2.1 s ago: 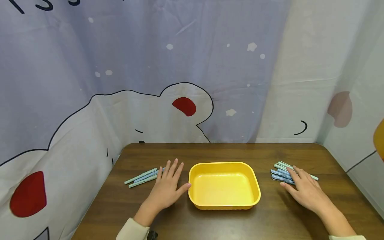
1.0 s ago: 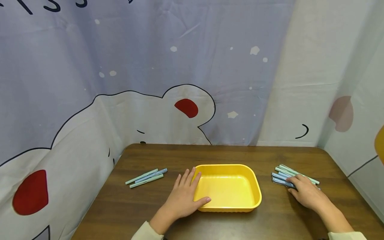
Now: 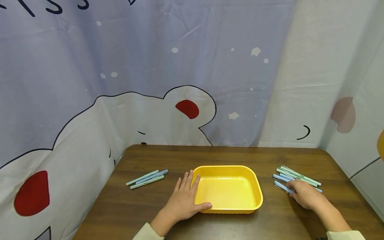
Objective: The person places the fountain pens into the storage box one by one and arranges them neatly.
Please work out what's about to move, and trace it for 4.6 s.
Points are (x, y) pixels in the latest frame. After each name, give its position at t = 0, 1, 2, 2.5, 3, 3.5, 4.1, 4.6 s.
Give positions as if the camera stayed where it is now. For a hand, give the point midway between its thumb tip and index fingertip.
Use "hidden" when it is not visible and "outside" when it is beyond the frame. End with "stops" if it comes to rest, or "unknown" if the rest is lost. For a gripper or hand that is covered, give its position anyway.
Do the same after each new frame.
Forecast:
blue fountain pen: (292, 192) (279, 189) (251, 187) (237, 188) (227, 188) (217, 190) (211, 191) (206, 190)
right hand: (284, 190) (270, 183) (243, 182) (230, 183) (222, 185) (213, 187) (206, 190) (202, 191)

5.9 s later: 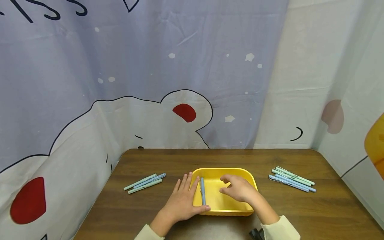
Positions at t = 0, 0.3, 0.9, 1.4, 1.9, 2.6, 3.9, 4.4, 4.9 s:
blue fountain pen: (289, 184) (289, 184) (289, 184) (289, 184) (289, 184) (288, 183) (284, 193) (282, 191) (265, 183)
right hand: (218, 185) (230, 182) (254, 180) (271, 181) (278, 181) (278, 182) (276, 189) (271, 185) (257, 175)

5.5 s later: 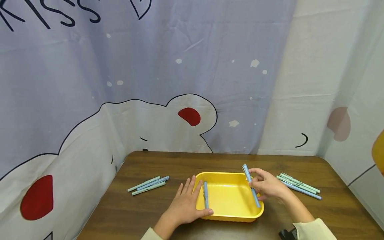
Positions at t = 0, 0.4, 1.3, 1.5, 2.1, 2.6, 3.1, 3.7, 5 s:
blue fountain pen: (252, 186) (242, 186) (228, 191) (225, 192) (219, 195) (214, 196) (212, 197) stops
right hand: (244, 178) (235, 178) (223, 183) (221, 184) (215, 189) (210, 190) (208, 193) (210, 194) (233, 185)

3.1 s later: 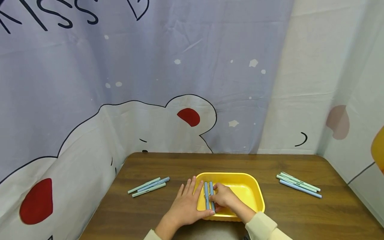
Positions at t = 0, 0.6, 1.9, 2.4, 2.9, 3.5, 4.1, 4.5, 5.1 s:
right hand: (208, 193) (211, 194) (233, 185) (249, 183) (261, 184) (274, 184) (284, 185) stops

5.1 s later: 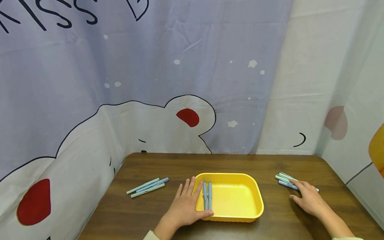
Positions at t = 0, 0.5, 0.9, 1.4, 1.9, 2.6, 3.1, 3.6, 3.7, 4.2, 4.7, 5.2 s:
blue fountain pen: (299, 189) (299, 190) (295, 193) (294, 192) (292, 188) (285, 187) (277, 186) (267, 185) (264, 185) (254, 186) (246, 189) (240, 191)
right hand: (286, 186) (287, 188) (288, 190) (288, 188) (285, 184) (279, 180) (269, 179) (260, 175) (258, 174) (249, 175) (240, 179) (235, 182)

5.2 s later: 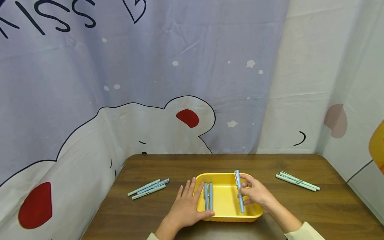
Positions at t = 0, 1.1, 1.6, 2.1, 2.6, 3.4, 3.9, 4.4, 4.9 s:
blue fountain pen: (240, 191) (230, 196) (224, 197) (221, 197) (219, 198) (217, 198) stops
right hand: (235, 182) (226, 188) (221, 189) (218, 191) (216, 192) stops

